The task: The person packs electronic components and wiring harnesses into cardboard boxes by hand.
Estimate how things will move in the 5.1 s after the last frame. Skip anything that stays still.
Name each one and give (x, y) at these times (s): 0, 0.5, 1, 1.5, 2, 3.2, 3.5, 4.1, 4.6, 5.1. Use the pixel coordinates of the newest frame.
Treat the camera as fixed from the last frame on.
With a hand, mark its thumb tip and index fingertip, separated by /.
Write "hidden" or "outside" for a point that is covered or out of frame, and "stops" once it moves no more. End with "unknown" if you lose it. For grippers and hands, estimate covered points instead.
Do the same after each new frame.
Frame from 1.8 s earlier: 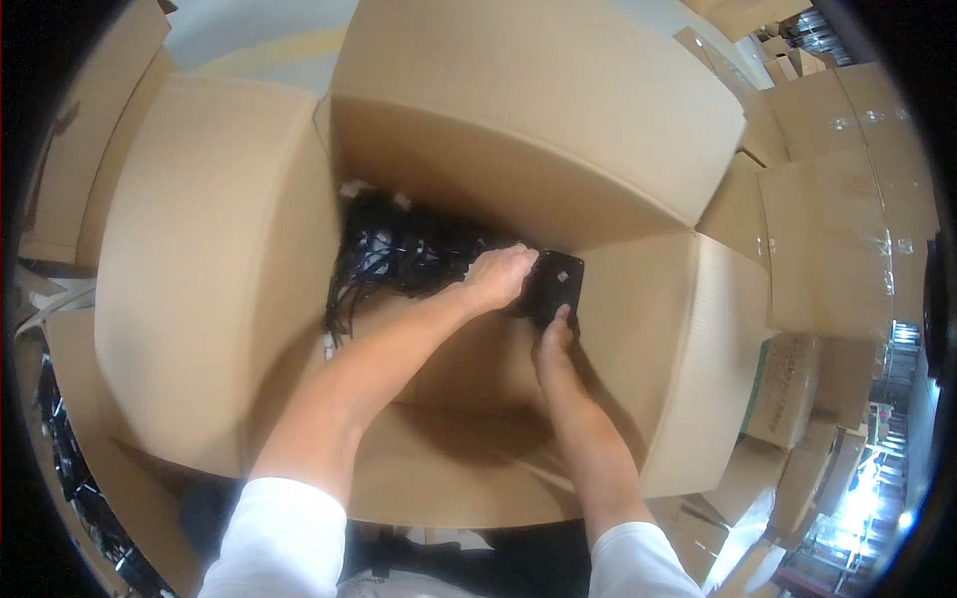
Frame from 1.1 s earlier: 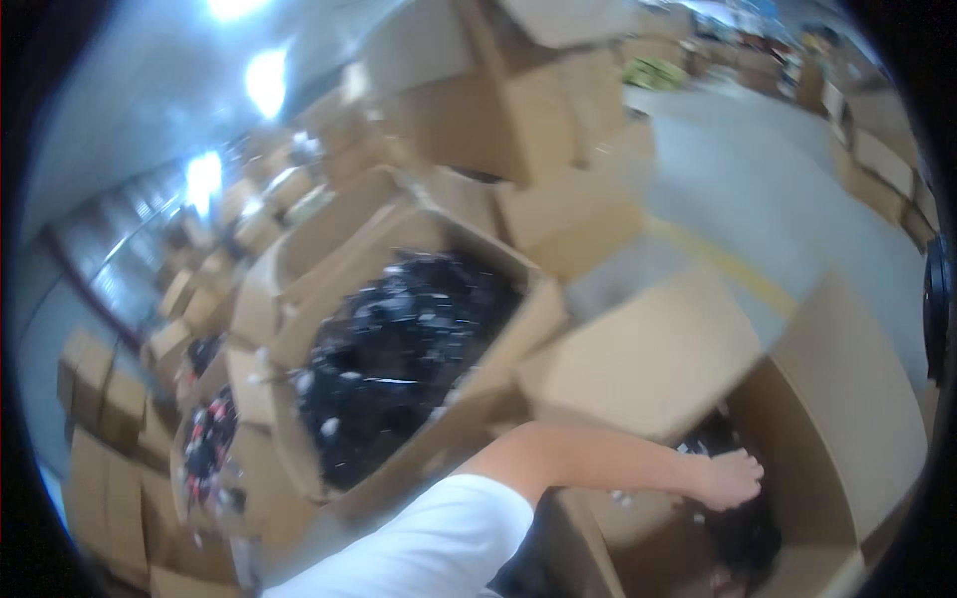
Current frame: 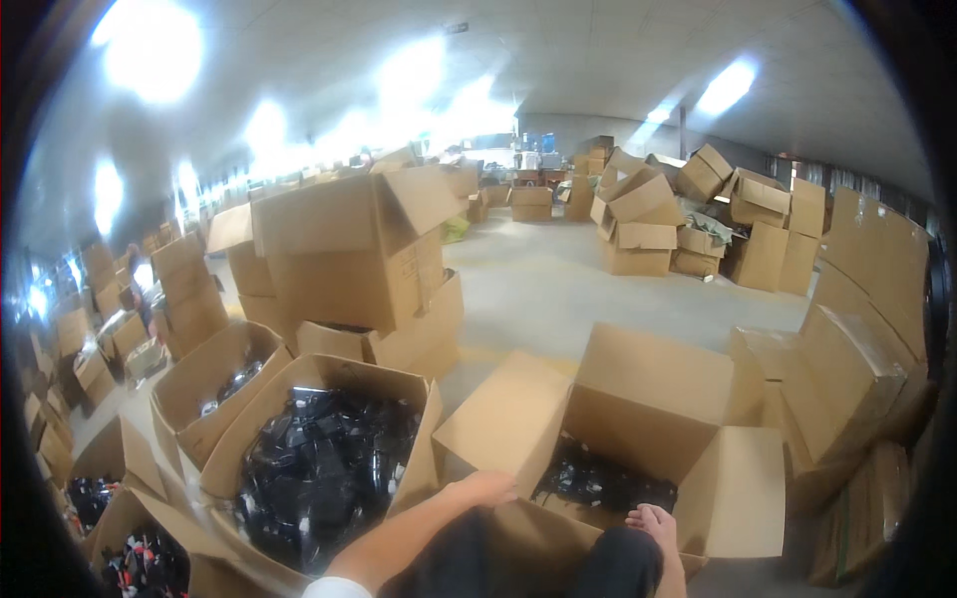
black display unit with cables: hidden hidden hidden (361, 387) (515, 450) (476, 410) (412, 525) (518, 542) (574, 475) (648, 468)
black display unit with cables: hidden hidden hidden hidden hidden (333, 463) (375, 500) (517, 534) (587, 452) (641, 465)
left hand: (515, 496)/(511, 489) (539, 511)/(538, 503) (322, 415)/(317, 413) (344, 388)/(345, 386) (371, 455)/(363, 444) (304, 462)/(305, 447) (366, 486)/(393, 478) (509, 537)/(502, 504) (576, 485)/(558, 453) (647, 469)/(644, 471)
right hand: (645, 507)/(638, 506) (665, 520)/(659, 514) (689, 556)/(682, 559) (664, 466)/(659, 467) (515, 462)/(508, 451) (488, 441)/(491, 400) (438, 525)/(413, 504) (558, 516)/(538, 523) (620, 484)/(612, 476) (715, 420)/(712, 424)

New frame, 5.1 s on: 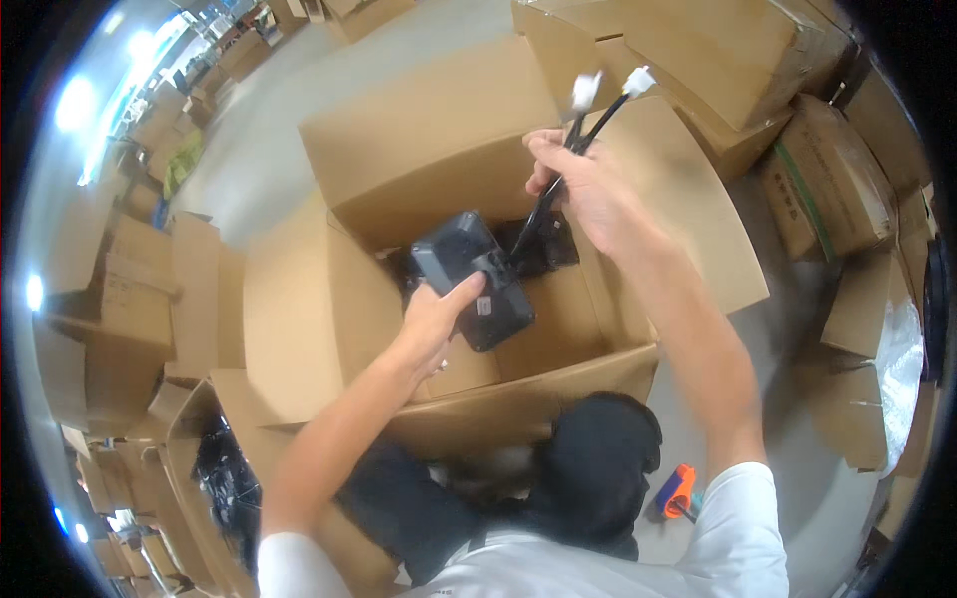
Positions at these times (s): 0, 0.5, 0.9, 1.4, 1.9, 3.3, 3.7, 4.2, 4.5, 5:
black display unit with cables: (473, 281) (557, 322) (578, 314) (586, 284) (559, 279) hidden hidden hidden hidden (568, 299)
black display unit with cables: (459, 286) (546, 301) (563, 293) hidden hidden hidden hidden hidden hidden hidden
black display unit with cables: hidden hidden hidden hidden hidden (265, 360) (233, 337) (321, 302) (366, 330) (347, 323)
black display unit with cables: hidden hidden hidden hidden hidden (161, 479) (198, 369) (304, 283) (344, 302) (342, 324)
left hand: (478, 275)/(480, 269) (554, 311)/(553, 312) (576, 304)/(564, 321) (432, 281)/(424, 264) (248, 466)/(239, 458) (166, 497)/(154, 490) (237, 418)/(197, 385) (269, 317)/(295, 283) (302, 334)/(349, 305) (323, 327)/(345, 307)
right hand: (533, 147)/(532, 153) (531, 226)/(538, 203) (544, 223)/(553, 206) (577, 215)/(572, 191) (530, 233)/(520, 206) (285, 356)/(283, 336) (279, 393)/(272, 334) (356, 267)/(385, 204) (403, 235)/(413, 268) (347, 274)/(367, 233)

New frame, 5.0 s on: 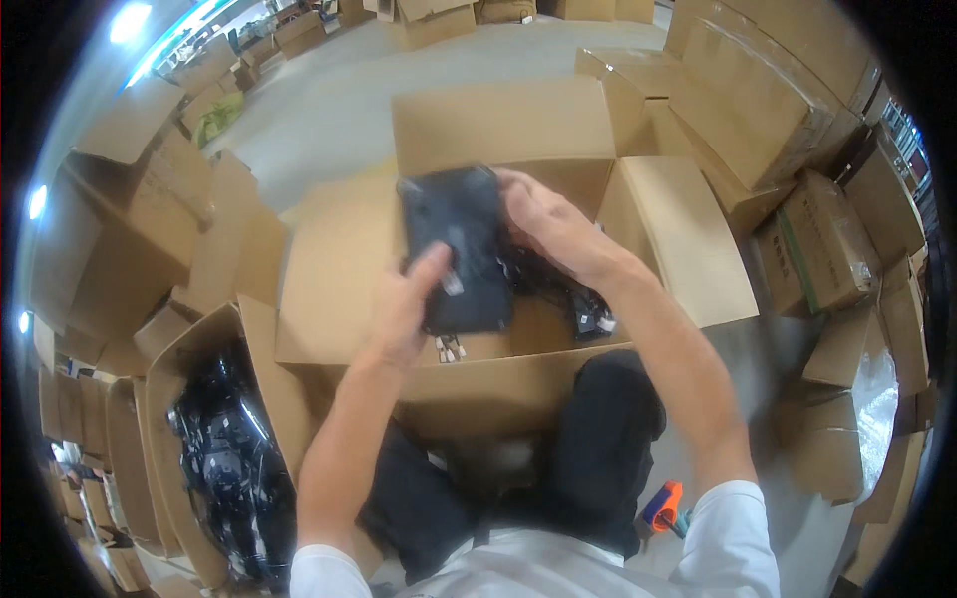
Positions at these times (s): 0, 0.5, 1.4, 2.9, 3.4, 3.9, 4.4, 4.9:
black display unit with cables: (456, 250) (509, 289) (549, 322) hidden hidden hidden hidden hidden
black display unit with cables: (450, 250) (506, 288) (545, 321) hidden hidden hidden hidden hidden
black display unit with cables: hidden hidden hidden (178, 362) (386, 294) (420, 315) (400, 334) (411, 306)
black display unit with cables: hidden hidden hidden hidden hidden hidden (266, 325) (394, 287)
left hand: (435, 246)/(442, 244) (510, 290)/(506, 296) (544, 325)/(537, 316) (186, 396)/(186, 378) (272, 406)/(261, 407) (285, 412)/(275, 415) (261, 372)/(237, 340) (398, 358)/(363, 298)
right hand: (496, 196)/(491, 184) (584, 247)/(586, 248) (588, 268)/(589, 254) (385, 334)/(375, 299) (390, 256)/(386, 257) (421, 272)/(422, 274) (411, 279)/(405, 291) (476, 210)/(426, 246)

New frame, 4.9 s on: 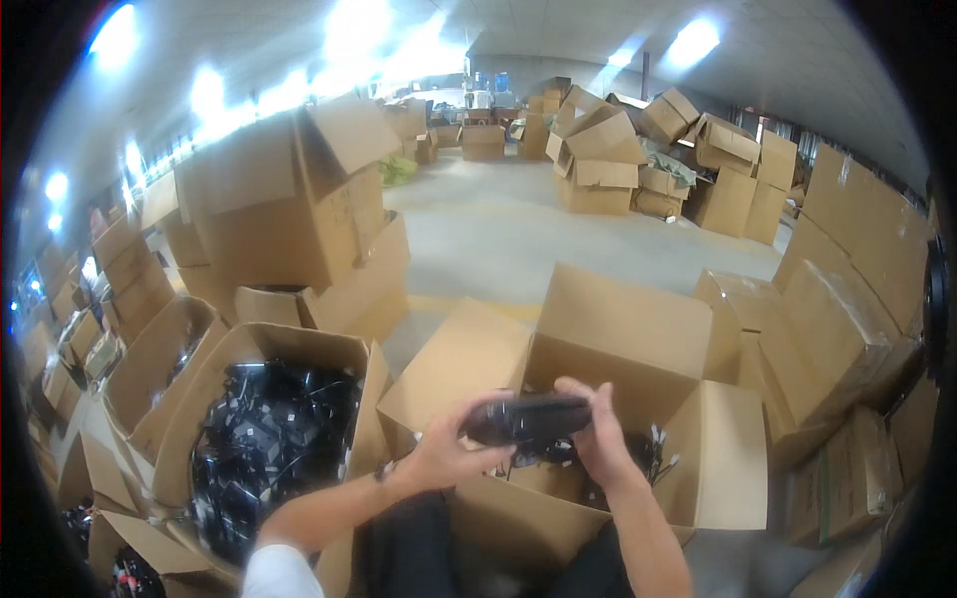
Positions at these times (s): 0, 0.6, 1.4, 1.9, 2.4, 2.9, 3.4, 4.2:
black display unit with cables: (531, 426) (568, 402) (600, 411) (575, 366) (570, 453) (569, 482) (562, 483) hidden
black display unit with cables: (526, 408) (573, 376) (597, 398) (566, 366) (567, 453) (566, 482) (559, 484) hidden
left hand: (508, 454)/(509, 404) (535, 374)/(533, 352) (567, 399)/(578, 390) (572, 371)/(569, 378) (568, 450)/(562, 458) (556, 480)/(557, 488) (543, 485)/(542, 488) (565, 423)/(564, 413)
right hand: (602, 383)/(554, 392) (633, 392)/(626, 373) (641, 366)/(632, 367) (609, 434)/(599, 417) (649, 439)/(648, 441) (617, 471)/(617, 471) (617, 468)/(616, 468) (640, 476)/(641, 464)

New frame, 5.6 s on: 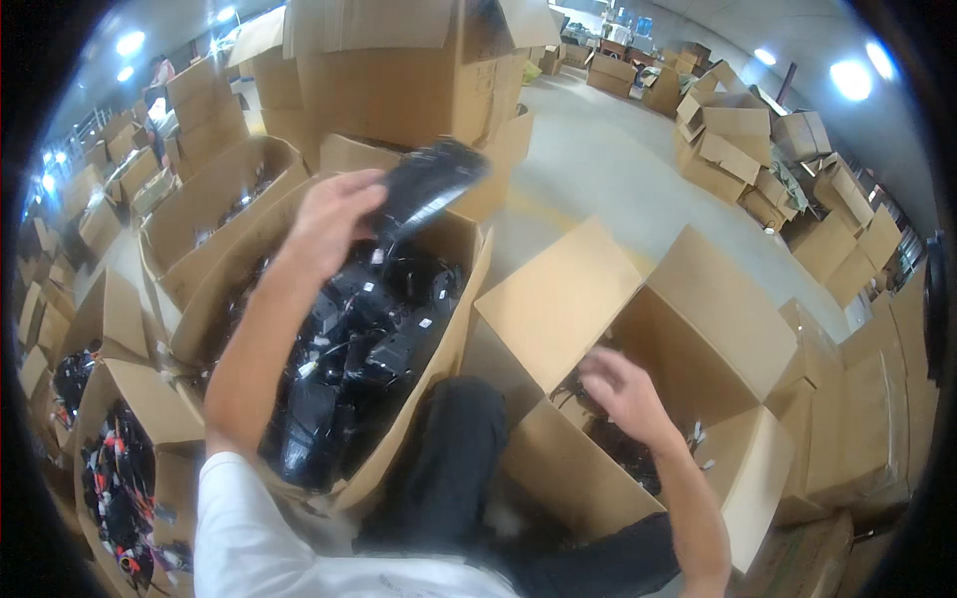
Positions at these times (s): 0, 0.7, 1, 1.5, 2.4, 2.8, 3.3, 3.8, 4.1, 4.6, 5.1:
black display unit with cables: (423, 188) (658, 380) (666, 392) (689, 402) (681, 374) (670, 384) (622, 364) (579, 423) (583, 425) (576, 421) hidden
black display unit with cables: hidden hidden (343, 175) (729, 399) (685, 392) (681, 396) (637, 370) (588, 425) (592, 427) (586, 422) (577, 426)
left hand: (382, 195)/(389, 182) (413, 330)/(425, 306) (314, 173)/(311, 167) (669, 423)/(709, 389) (653, 335)/(660, 360) (662, 386)/(650, 379) (634, 362)/(622, 364) (571, 417)/(566, 420) (573, 414)/(570, 417) (560, 413)/(556, 418) (602, 408)/(590, 401)
right hand: (594, 382)/(596, 354) (663, 377)/(657, 370) (669, 385)/(660, 376) (716, 382)/(691, 360) (725, 391)/(702, 390) (704, 372)/(697, 381) (652, 443)/(648, 436) (630, 434)/(626, 433) (629, 430)/(625, 430) (632, 437)/(628, 436) (638, 444)/(641, 437)

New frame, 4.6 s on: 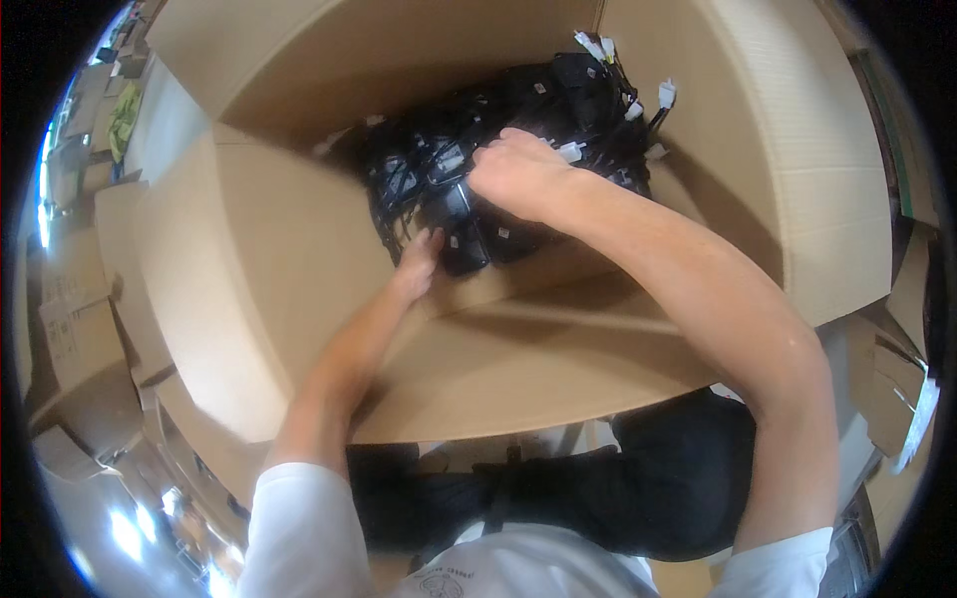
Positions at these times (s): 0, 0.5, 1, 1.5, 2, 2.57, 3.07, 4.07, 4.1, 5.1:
black display unit with cables: hidden hidden (229, 445) (238, 440) outside (183, 502) (227, 557) outside outside (180, 588)
black display unit with cables: hidden hidden (300, 483) (300, 483) hidden hidden hidden (229, 582) (244, 589) (142, 510)
left hand: (450, 227)/(458, 229) (448, 201)/(435, 205) (212, 467)/(219, 466) (245, 431)/(245, 427) outside/(173, 578) (329, 483)/(285, 459) (280, 508)/(258, 493) (243, 580)/(238, 596) (255, 583)/outside (189, 580)/(104, 498)
right hand: (517, 190)/(513, 191) (539, 179)/(531, 167) (620, 245)/(623, 218) (397, 398)/(384, 368) outside/(203, 557) (217, 488)/(220, 418) (273, 543)/(264, 477) (362, 576)/(299, 567) (370, 587)/(306, 575) (77, 439)/(149, 406)

